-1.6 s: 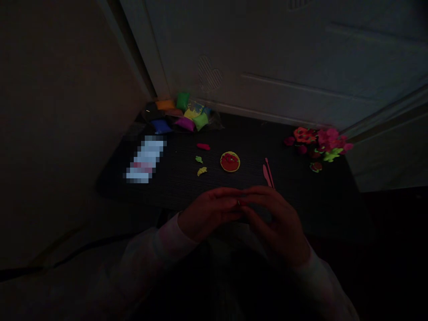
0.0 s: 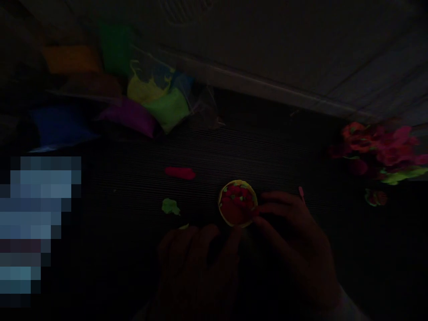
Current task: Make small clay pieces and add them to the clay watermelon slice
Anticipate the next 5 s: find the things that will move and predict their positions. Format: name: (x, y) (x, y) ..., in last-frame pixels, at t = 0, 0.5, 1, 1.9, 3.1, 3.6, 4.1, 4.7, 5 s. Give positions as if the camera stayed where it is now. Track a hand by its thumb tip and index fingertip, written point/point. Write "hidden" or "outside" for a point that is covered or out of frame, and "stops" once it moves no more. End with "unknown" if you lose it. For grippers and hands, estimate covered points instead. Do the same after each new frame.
left hand: (227, 257)/(238, 230) (225, 260)/(231, 238) (223, 261)/(230, 240) (221, 262)/(230, 242) (221, 265)/(231, 244) (221, 266)/(231, 243) (221, 264)/(230, 245) (231, 244)/(239, 223) (233, 241)/(238, 216)
right hand: (258, 221)/(256, 210) (240, 221)/(237, 211) (233, 217)/(233, 208) (238, 217)/(234, 205) (234, 214)/(234, 207) (237, 216)/(236, 209) (238, 217)/(236, 209) (260, 214)/(252, 202) (251, 221)/(233, 210)

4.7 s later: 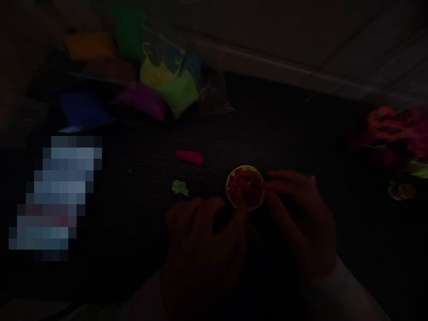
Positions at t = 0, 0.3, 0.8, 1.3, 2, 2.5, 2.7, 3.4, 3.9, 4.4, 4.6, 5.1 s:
left hand: (237, 225)/(246, 205) (239, 222)/(245, 199) (239, 223)/(242, 200) (239, 223)/(242, 199) (239, 223)/(241, 199) (239, 222)/(239, 200) (239, 222)/(240, 200) (238, 224)/(241, 204) (184, 208)/(175, 172) (181, 192)/(185, 178) (180, 190)/(181, 168) (192, 169)/(201, 159)
right hand: (268, 199)/(260, 186) (258, 204)/(240, 192) (256, 203)/(239, 191) (255, 203)/(239, 191) (255, 203)/(240, 191) (255, 203)/(239, 191) (255, 204)/(240, 190) (257, 205)/(239, 195) (301, 177)/(309, 160) (297, 195)/(287, 184) (289, 233)/(277, 218) (290, 244)/(273, 228)

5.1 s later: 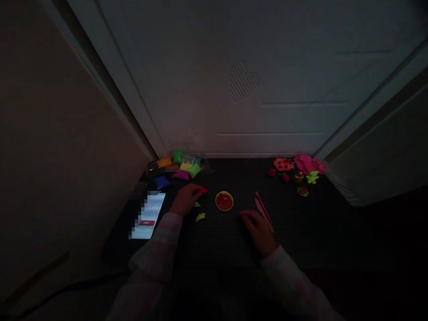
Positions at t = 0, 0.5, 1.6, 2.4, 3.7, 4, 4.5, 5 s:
pink-red clay strip: (202, 191) (219, 232) (221, 244) (202, 213) (193, 194) stops
small pink-red clay piece: hidden hidden (249, 217) (231, 238) (229, 237) (228, 235) (230, 232) (231, 237)
left hand: (202, 194)/(205, 191) (221, 239)/(225, 229) (224, 248)/(225, 247) (202, 217)/(202, 213) (183, 193)/(186, 190) (190, 201)/(194, 197) (210, 216)/(214, 216) (212, 217)/(216, 217)
right hand: (244, 216)/(239, 214) (225, 238)/(220, 231) (251, 223)/(246, 218) (231, 235)/(233, 237) (232, 235)/(228, 235) (232, 235)/(229, 230) (235, 233)/(230, 233) (231, 237)/(231, 236)

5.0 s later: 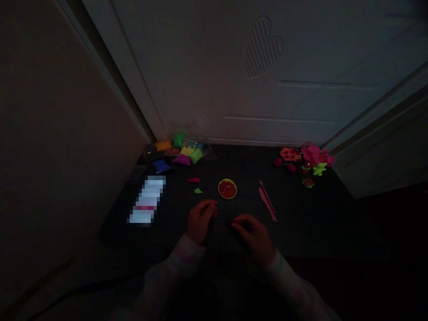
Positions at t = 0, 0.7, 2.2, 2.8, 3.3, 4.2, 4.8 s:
right hand: (233, 225)/(233, 224) (238, 220)/(235, 228) (232, 237)/(227, 220) (231, 236)/(227, 218) (231, 238)/(227, 218) (230, 235)/(228, 215) (230, 232)/(228, 213)

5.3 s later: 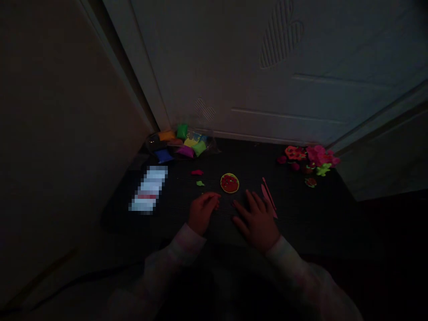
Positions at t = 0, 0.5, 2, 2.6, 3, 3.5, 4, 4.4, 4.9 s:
left hand: (218, 198)/(221, 199) (217, 198)/(221, 199) (217, 197)/(220, 198) (192, 191)/(195, 193) (194, 191)/(197, 194) (195, 191)/(199, 194) stops

